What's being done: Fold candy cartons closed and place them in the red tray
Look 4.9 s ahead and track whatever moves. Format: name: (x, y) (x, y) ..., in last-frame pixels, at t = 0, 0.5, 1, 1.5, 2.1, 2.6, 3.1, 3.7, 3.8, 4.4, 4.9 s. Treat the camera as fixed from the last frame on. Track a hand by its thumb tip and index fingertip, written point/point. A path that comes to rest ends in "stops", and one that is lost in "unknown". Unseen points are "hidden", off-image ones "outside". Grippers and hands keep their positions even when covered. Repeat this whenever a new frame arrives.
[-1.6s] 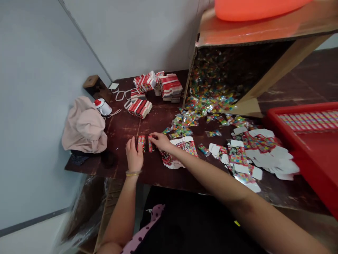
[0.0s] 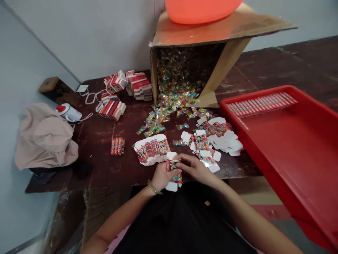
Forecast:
red candy carton: (174, 171) (177, 189) (169, 197) (170, 198) (152, 163) (167, 161) (168, 165) (160, 168) (156, 170) (127, 149) (125, 146)
colorful wrapped candy packet: (178, 143) (178, 143) (178, 143) (178, 143) (178, 143) (170, 152) hidden hidden hidden hidden hidden
left hand: (182, 171)/(177, 170) (177, 189)/(176, 178) (166, 182)/(165, 182) (168, 194)/(172, 187) (158, 171)/(158, 163) (176, 168)/(173, 161) (166, 155)/(174, 161) (164, 168)/(168, 162) (161, 166)/(164, 162) (126, 146)/(124, 145) (112, 144)/(110, 141)
right hand: (178, 164)/(176, 163) (182, 176)/(181, 175) (168, 180)/(166, 183) (170, 189)/(165, 191) (178, 145)/(174, 142) (171, 154)/(168, 147) (173, 159)/(170, 153) (165, 163)/(159, 160) (162, 167)/(155, 160) (125, 143)/(121, 144) (124, 141)/(122, 138)

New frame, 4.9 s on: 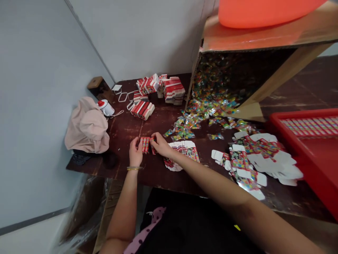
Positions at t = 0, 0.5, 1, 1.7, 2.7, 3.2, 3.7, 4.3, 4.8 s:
red candy carton: hidden hidden (196, 155) (194, 186) (207, 204) (207, 220) (207, 223) (205, 186) (197, 165)
colorful wrapped candy packet: (212, 137) (212, 137) (212, 137) (212, 137) (212, 137) (212, 137) (212, 137) (212, 138) (199, 151)
left hand: (142, 142)/(140, 139) (146, 145)/(142, 139) (174, 160)/(174, 158) (207, 192)/(203, 189) (209, 203)/(205, 191) (208, 205)/(204, 182) (211, 215)/(209, 193) (210, 202)/(209, 191) (204, 174)/(199, 165)
right hand: (153, 141)/(152, 138) (151, 145)/(152, 139) (201, 168)/(193, 161) (198, 183)/(198, 181) (218, 191)/(217, 195) (212, 205)/(202, 204) (212, 215)/(200, 205) (212, 144)/(210, 141) (201, 155)/(201, 153)

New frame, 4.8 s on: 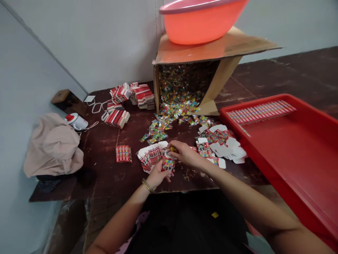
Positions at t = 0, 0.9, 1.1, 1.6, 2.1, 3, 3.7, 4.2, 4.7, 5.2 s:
red candy carton: (168, 163) (167, 168) (163, 167) (159, 171) (142, 160) (133, 153) stops
red candy carton: hidden hidden hidden hidden hidden (163, 170) (173, 183) (181, 194) (172, 205) (168, 205)
left hand: (173, 170)/(171, 162) (170, 165)/(173, 164) (164, 161)/(170, 163) (163, 171)/(166, 166) (144, 162)/(140, 151) (164, 165)/(171, 166) (183, 187)/(180, 184) (180, 191)/(178, 182) (173, 194)/(169, 179) (168, 207)/(173, 188)
right hand: (169, 153)/(169, 151) (171, 167)/(167, 164) (170, 164)/(163, 162) (162, 164)/(157, 162) (139, 155)/(137, 149) (171, 179)/(166, 175) (177, 180)/(177, 183) (188, 178)/(188, 181) (172, 192)/(172, 197) (170, 201)/(162, 198)

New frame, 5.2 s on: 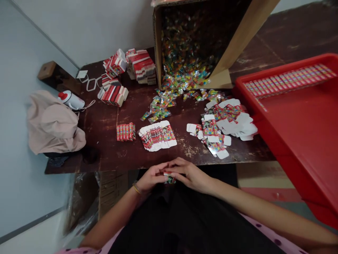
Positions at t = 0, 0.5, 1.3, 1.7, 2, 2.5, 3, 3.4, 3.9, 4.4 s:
red candy carton: (170, 178) (164, 162) (168, 141) (169, 146) (170, 148) (170, 150) (165, 150) (161, 154) (136, 129) (131, 131)
left hand: (170, 179)/(175, 163) (165, 166)/(166, 159) (173, 144)/(170, 135) (172, 153)/(174, 145) (176, 152)/(176, 144) (169, 142)/(175, 143) (168, 148)/(172, 151) (164, 153)/(168, 147) (122, 130)/(115, 126) (114, 135)/(110, 129)
right hand: (172, 174)/(164, 171) (172, 153)/(166, 152) (178, 131)/(181, 133) (179, 140)/(179, 141) (173, 140)/(173, 139) (176, 145)/(173, 141) (168, 151)/(165, 150) (166, 149)/(158, 144) (132, 124)/(132, 125) (164, 142)/(158, 130)

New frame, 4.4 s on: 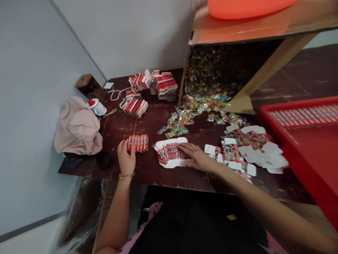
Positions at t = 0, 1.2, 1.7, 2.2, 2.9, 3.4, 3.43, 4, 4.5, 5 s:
red candy carton: (183, 151) (185, 169) (193, 176) (201, 201) (201, 209) (202, 208) (202, 208) (183, 194) (176, 159) (189, 161)
green wrapped candy packet: hidden hidden hidden hidden hidden hidden hidden hidden (193, 129) (199, 140)
left hand: (133, 145)/(129, 139) (197, 174)/(192, 175) (201, 171)/(196, 171) (198, 193)/(199, 189) (195, 191)/(202, 191) (202, 200)/(203, 198) (202, 200)/(203, 197) (178, 207)/(179, 198) (181, 159)/(179, 156) (199, 169)/(192, 161)
right hand: (180, 160)/(176, 146) (190, 167)/(188, 160) (200, 169)/(195, 166) (207, 187)/(206, 193) (203, 192)/(196, 195) (201, 189)/(197, 192) (203, 191)/(198, 193) (189, 182)/(183, 179) (192, 131)/(191, 129) (192, 157)/(190, 157)

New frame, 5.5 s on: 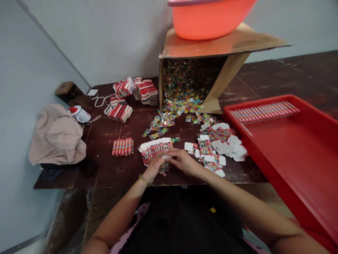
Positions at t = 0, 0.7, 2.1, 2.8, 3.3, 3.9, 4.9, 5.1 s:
red candy carton: (165, 166) (147, 157) (136, 145) stops
red candy carton: hidden hidden (168, 163) (172, 179) (172, 176) (178, 185) (177, 195) (177, 194)
left hand: (166, 159)/(170, 159) (151, 157)/(149, 148) (163, 161)/(167, 159) (180, 187)/(180, 182) (175, 174)/(168, 162) (177, 178)/(174, 169) (176, 182)/(184, 185) (175, 186)/(183, 188)
right hand: (166, 160)/(161, 158) (146, 152)/(143, 148) (179, 174)/(173, 169) (174, 175)/(177, 178) (182, 171)/(183, 172) (182, 171)/(177, 173) (178, 180)/(178, 189) (177, 179)/(175, 183)

